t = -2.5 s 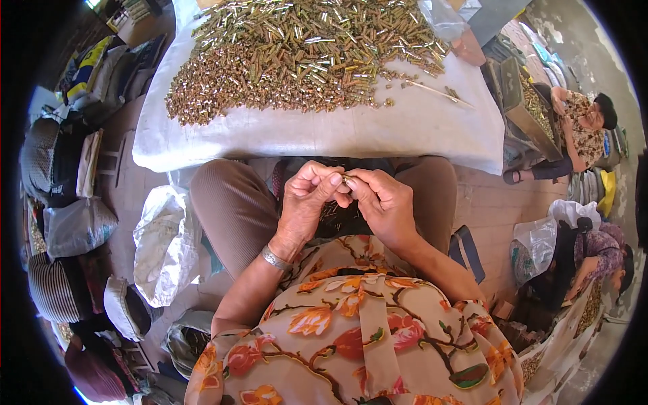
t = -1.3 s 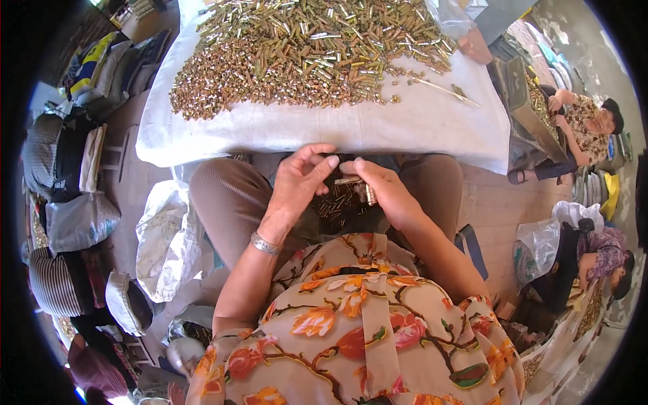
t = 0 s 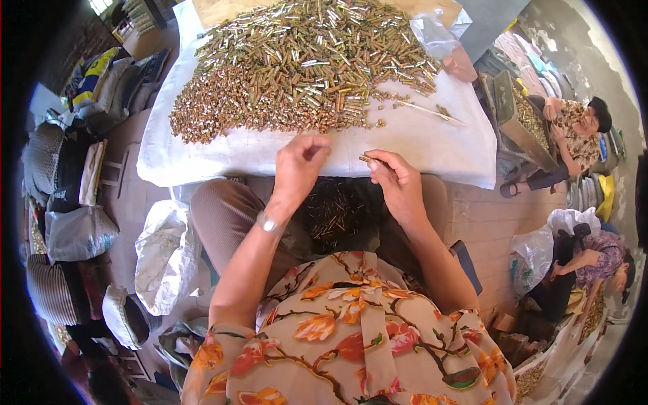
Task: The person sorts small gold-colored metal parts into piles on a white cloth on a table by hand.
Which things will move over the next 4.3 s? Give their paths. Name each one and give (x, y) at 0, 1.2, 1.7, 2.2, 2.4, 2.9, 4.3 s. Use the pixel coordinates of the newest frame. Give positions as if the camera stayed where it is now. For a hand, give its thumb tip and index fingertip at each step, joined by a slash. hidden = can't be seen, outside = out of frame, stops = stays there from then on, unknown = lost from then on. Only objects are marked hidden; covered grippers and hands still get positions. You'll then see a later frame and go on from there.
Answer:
gold metal sleeve: (366, 159) (352, 210) (352, 217) (340, 193) (338, 192) (336, 195) (368, 149)
left hand: (325, 154)/(323, 143) (344, 218)/(343, 202) (339, 218)/(340, 215) (325, 191)/(336, 188) (320, 190)/(332, 187) (323, 194)/(338, 184) (299, 132)/(297, 125)
right hand: (372, 165)/(368, 158) (369, 212)/(359, 204) (364, 213)/(353, 208) (354, 193)/(341, 191) (351, 194)/(339, 190) (351, 191)/(336, 194) (383, 146)/(384, 141)

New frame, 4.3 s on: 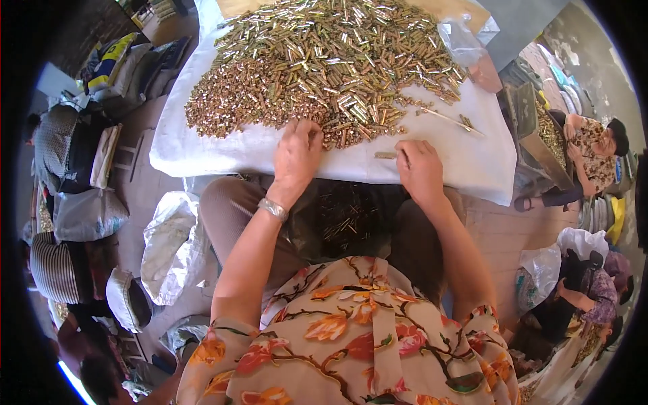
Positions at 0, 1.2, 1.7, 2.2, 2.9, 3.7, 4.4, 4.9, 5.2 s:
small gold metal nut: hidden (298, 124) (299, 128) (299, 124) (316, 159) (345, 219) hidden hidden hidden
gold metal sleeve: hidden hidden hidden (339, 215) (372, 203) (356, 221) (372, 224) hidden hidden
left hand: (316, 133)/(314, 126) (300, 129)/(299, 121) (301, 132)/(298, 124) (301, 130)/(297, 120) (338, 194)/(343, 179) (344, 228)/(341, 203) (349, 199)/(351, 189) (328, 147)/(326, 143) (327, 160)/(328, 148)
right hand: (401, 154)/(402, 148) (361, 228)/(360, 229) (348, 227)/(353, 224) (343, 219)/(340, 213) (375, 215)/(375, 199) (372, 227)/(364, 214) (376, 207)/(362, 211) (353, 145)/(341, 136) (357, 156)/(356, 149)

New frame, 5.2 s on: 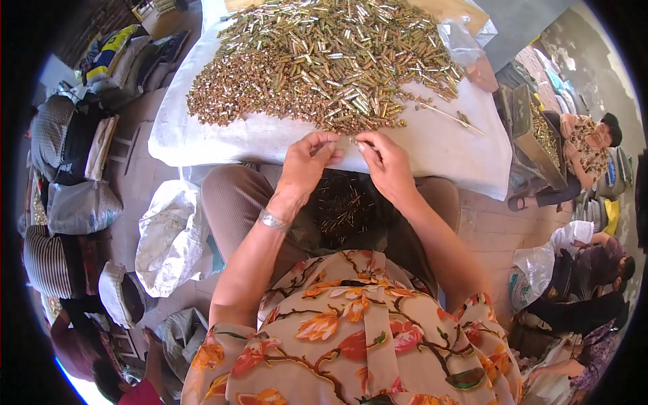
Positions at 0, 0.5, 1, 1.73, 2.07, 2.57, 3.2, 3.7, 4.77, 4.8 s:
gold metal sleeve: (355, 142) (372, 188) (368, 195) (369, 226) (367, 212) (389, 182) hidden hidden hidden hidden
gold metal sleeve: hidden hidden hidden hidden hidden hidden (380, 148) (379, 195) (375, 206) (375, 206)
left hand: (332, 150)/(333, 139) (342, 183)/(349, 175) (355, 198)/(352, 183) (358, 225)/(360, 210) (358, 212)/(358, 202) (344, 157)/(343, 149) (341, 158)/(344, 150) (356, 199)/(354, 184) (366, 204)/(370, 199) (367, 203)/(370, 198)
right hand: (362, 147)/(361, 140) (383, 193)/(381, 182) (382, 201)/(379, 189) (382, 219)/(373, 210) (380, 209)/(367, 206) (387, 159)/(378, 170) (382, 149)/(382, 140) (383, 200)/(386, 188) (386, 196)/(376, 198) (386, 194)/(376, 197)

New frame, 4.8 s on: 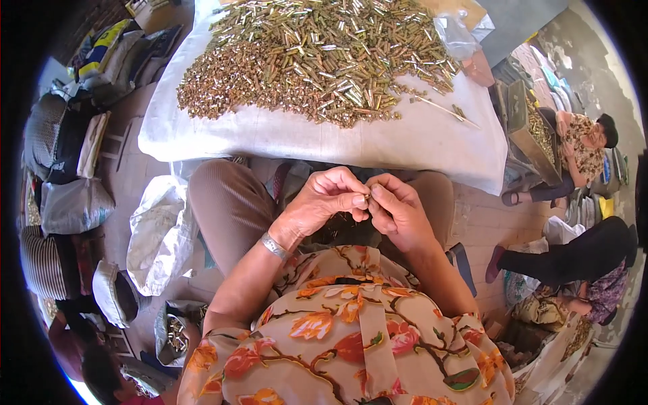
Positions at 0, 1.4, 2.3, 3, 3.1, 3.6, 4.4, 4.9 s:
gold metal sleeve: hidden (365, 179) (363, 212) hidden hidden hidden hidden hidden
gold metal sleeve: hidden hidden hidden hidden hidden (347, 122) (360, 189) (357, 192)
left hand: (359, 196)/(363, 191) (343, 183)/(349, 173) (352, 214)/(361, 207) (325, 121)/(321, 114) (325, 120)/(321, 115) (321, 118)/(320, 114) (346, 192)/(342, 174) (346, 197)/(343, 175)
right hand: (380, 188)/(369, 191) (378, 187)/(374, 176) (380, 203)/(366, 201) (348, 115)/(342, 107) (348, 113)/(344, 108) (354, 127)/(354, 118) (372, 196)/(367, 184) (372, 199)/(367, 184)

